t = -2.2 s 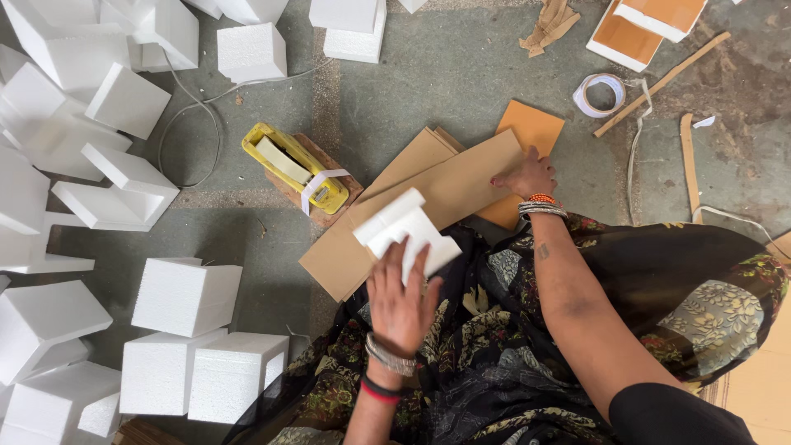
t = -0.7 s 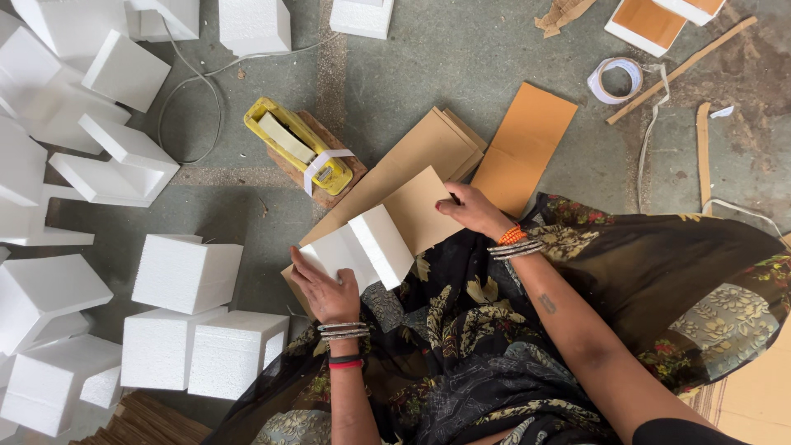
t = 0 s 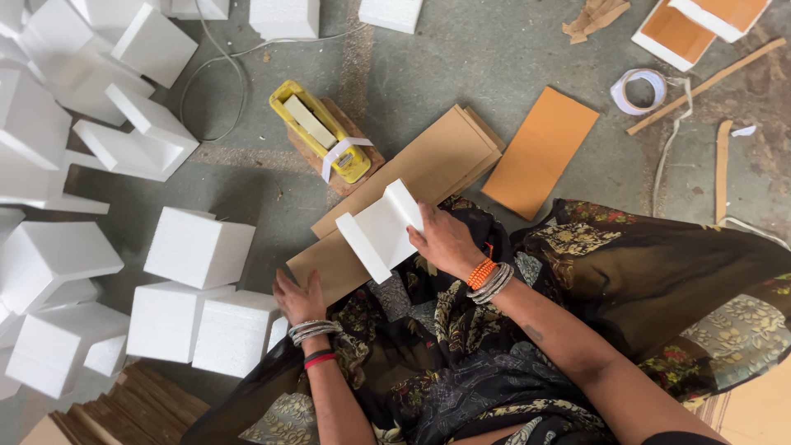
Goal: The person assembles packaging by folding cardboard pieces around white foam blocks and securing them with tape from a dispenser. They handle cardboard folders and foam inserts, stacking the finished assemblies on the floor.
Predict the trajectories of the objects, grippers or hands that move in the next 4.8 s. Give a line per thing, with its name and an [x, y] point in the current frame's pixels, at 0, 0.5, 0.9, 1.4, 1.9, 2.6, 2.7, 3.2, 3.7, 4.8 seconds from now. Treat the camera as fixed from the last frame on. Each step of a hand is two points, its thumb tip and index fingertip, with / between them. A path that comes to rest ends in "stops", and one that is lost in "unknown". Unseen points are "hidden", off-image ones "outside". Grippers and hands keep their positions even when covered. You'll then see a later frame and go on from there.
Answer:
long tan cardboard strip: [352, 253] [396, 202] [372, 194] [364, 182] [377, 206] [376, 213] [376, 213] [348, 233] hidden [392, 258]
left hand: [315, 269]/[274, 269] [377, 247]/[328, 235] [354, 237]/[332, 207] [378, 256]/[337, 231] [393, 274]/[354, 260] [384, 266]/[338, 230] [384, 263]/[336, 230] [389, 274]/[347, 250] [360, 202]/[348, 180] [363, 207]/[344, 178]
right hand: [411, 230]/[423, 204] [397, 246]/[414, 204] [400, 252]/[423, 197] [406, 251]/[408, 209] [418, 273]/[427, 218] [417, 272]/[427, 218] [419, 274]/[430, 215] [411, 264]/[433, 205] [388, 253]/[399, 211] [559, 141]/[591, 85]

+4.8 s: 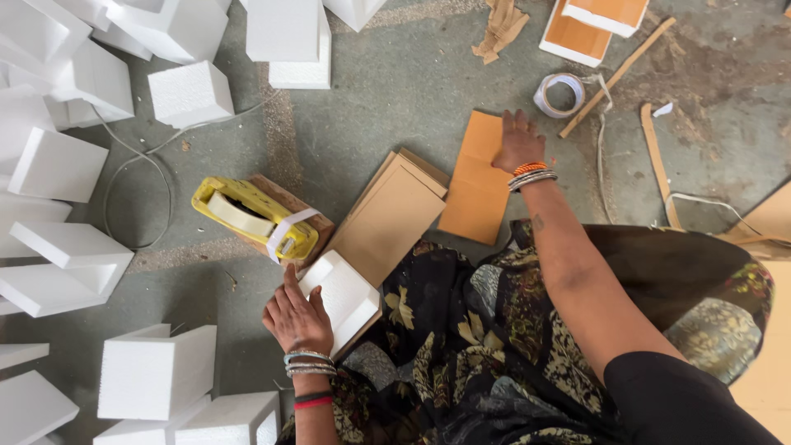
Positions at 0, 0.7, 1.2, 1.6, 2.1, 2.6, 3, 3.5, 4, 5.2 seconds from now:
white U-shaped foam block: [339, 298] [337, 299] [313, 304] [311, 293] [312, 284] [326, 308] [334, 305] [333, 304] [332, 303] [327, 306]
orange cardboard sheet: [480, 177] [481, 167] [347, 337] [351, 332] [324, 340] [330, 299] [335, 300] [340, 291] [329, 304] [333, 301]
left hand: [316, 289]/[289, 264] [317, 288]/[291, 269] [311, 287]/[289, 273] [304, 283]/[295, 271] [314, 298]/[296, 271] [317, 296]/[295, 274] [317, 297]/[295, 278] [317, 298]/[294, 278] [315, 295]/[291, 282] [314, 295]/[289, 274]
right hand: [494, 166]/[509, 110] [508, 134]/[517, 114] [373, 296]/[366, 273] [335, 297]/[323, 294] [324, 341]/[304, 305] [336, 320]/[338, 316] [345, 289]/[338, 294] [347, 287]/[350, 269] [344, 324]/[335, 297] [344, 365]/[338, 317]

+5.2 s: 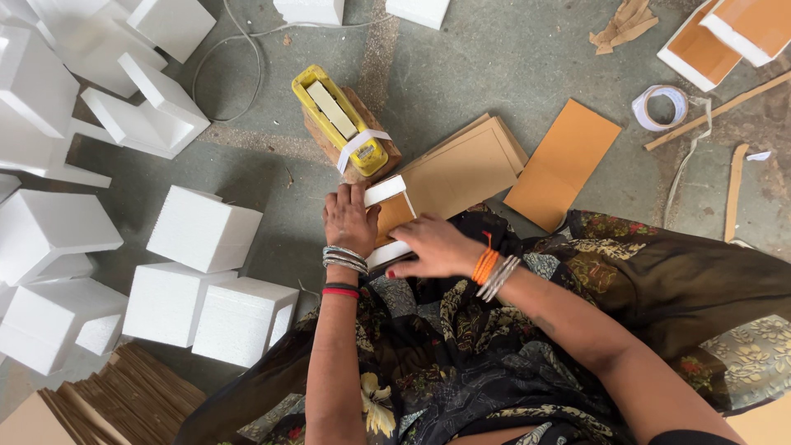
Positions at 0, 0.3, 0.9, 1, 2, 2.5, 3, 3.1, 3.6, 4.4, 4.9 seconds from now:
orange cardboard sheet: [393, 219] [393, 217] [392, 223] [391, 220] [396, 221] [490, 165] [471, 144] [466, 162] [461, 174] stops
right hand: [389, 276]/[393, 235] [374, 277]/[403, 254] [385, 282]/[387, 241] [388, 279]/[387, 239] [417, 236]/[407, 233] [556, 152]/[537, 160] [496, 198]/[484, 180] [474, 219]/[463, 197] [452, 212]/[466, 161] [469, 203]/[493, 160] [458, 204]/[479, 156]

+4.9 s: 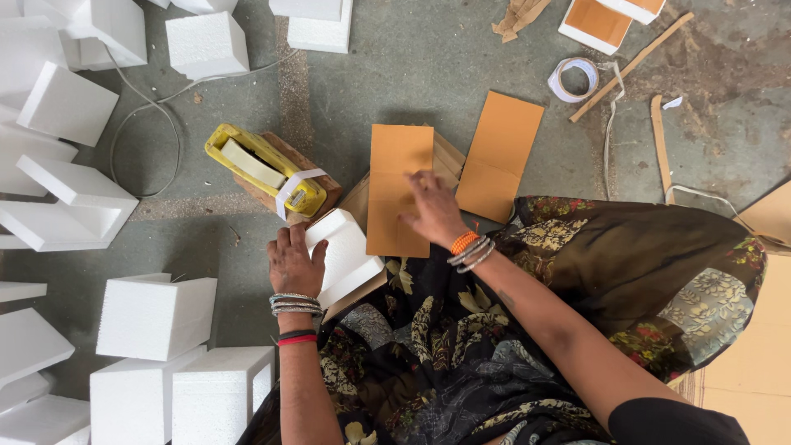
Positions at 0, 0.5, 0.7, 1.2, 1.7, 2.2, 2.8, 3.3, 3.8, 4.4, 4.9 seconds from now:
right hand: [403, 218]/[412, 168] [395, 265]/[382, 211] [395, 255]/[383, 211] [384, 203]/[392, 198] [387, 250]/[385, 216] [375, 221]/[390, 213] [408, 259]/[388, 218] [400, 214]/[399, 185] [406, 190]/[411, 144] [394, 207]/[388, 192] [377, 257]/[383, 213]

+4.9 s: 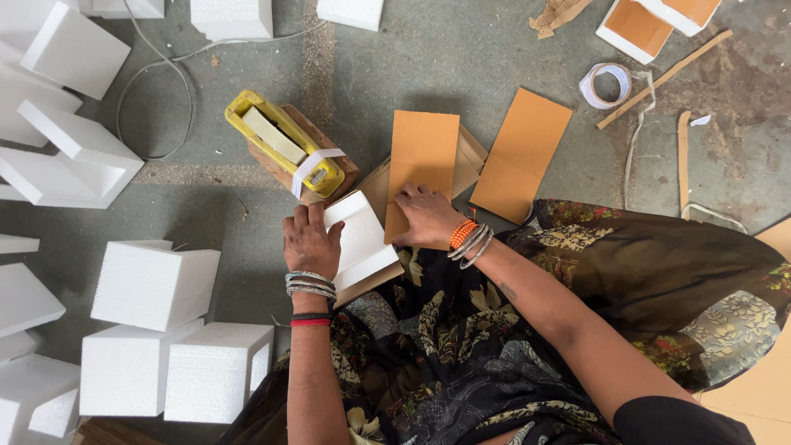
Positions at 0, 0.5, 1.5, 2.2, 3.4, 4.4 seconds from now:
long tan cardboard strip: [371, 281] [371, 281] [370, 283] [370, 282] [369, 280] [357, 293]
orange cardboard sheet: [423, 178] [415, 175] [416, 170] [415, 161] [407, 173] [357, 244]
right hand: [391, 244]/[400, 199] [439, 242]/[407, 212] [398, 223]/[406, 217] [387, 199]/[390, 198] [454, 215]/[424, 201] [344, 287]/[370, 270]

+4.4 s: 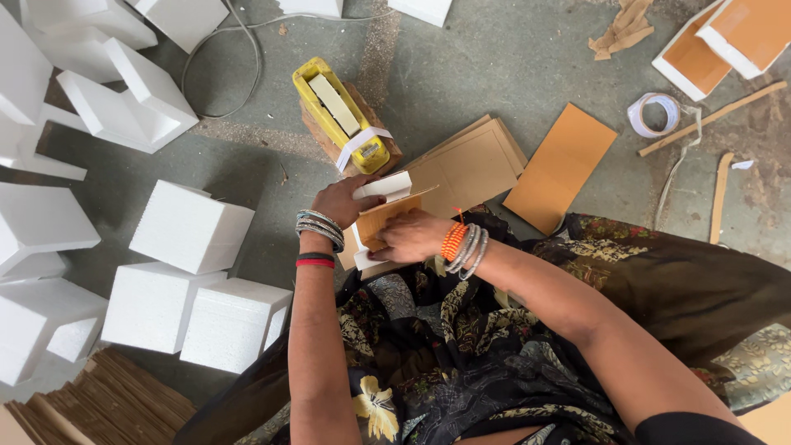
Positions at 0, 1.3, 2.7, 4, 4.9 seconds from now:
white U-shaped foam block: [382, 222] [387, 224] [393, 219] stops
long tan cardboard strip: [383, 268] hidden [402, 259] stops
left hand: [369, 201]/[371, 177] [389, 207]/[371, 176] [386, 203]/[366, 171] [389, 204]/[369, 171] [383, 206]/[368, 169]
right hand: [374, 258]/[399, 249] [401, 266]/[384, 232] [397, 216]/[400, 160] [413, 206]/[413, 199] [409, 207]/[412, 201]

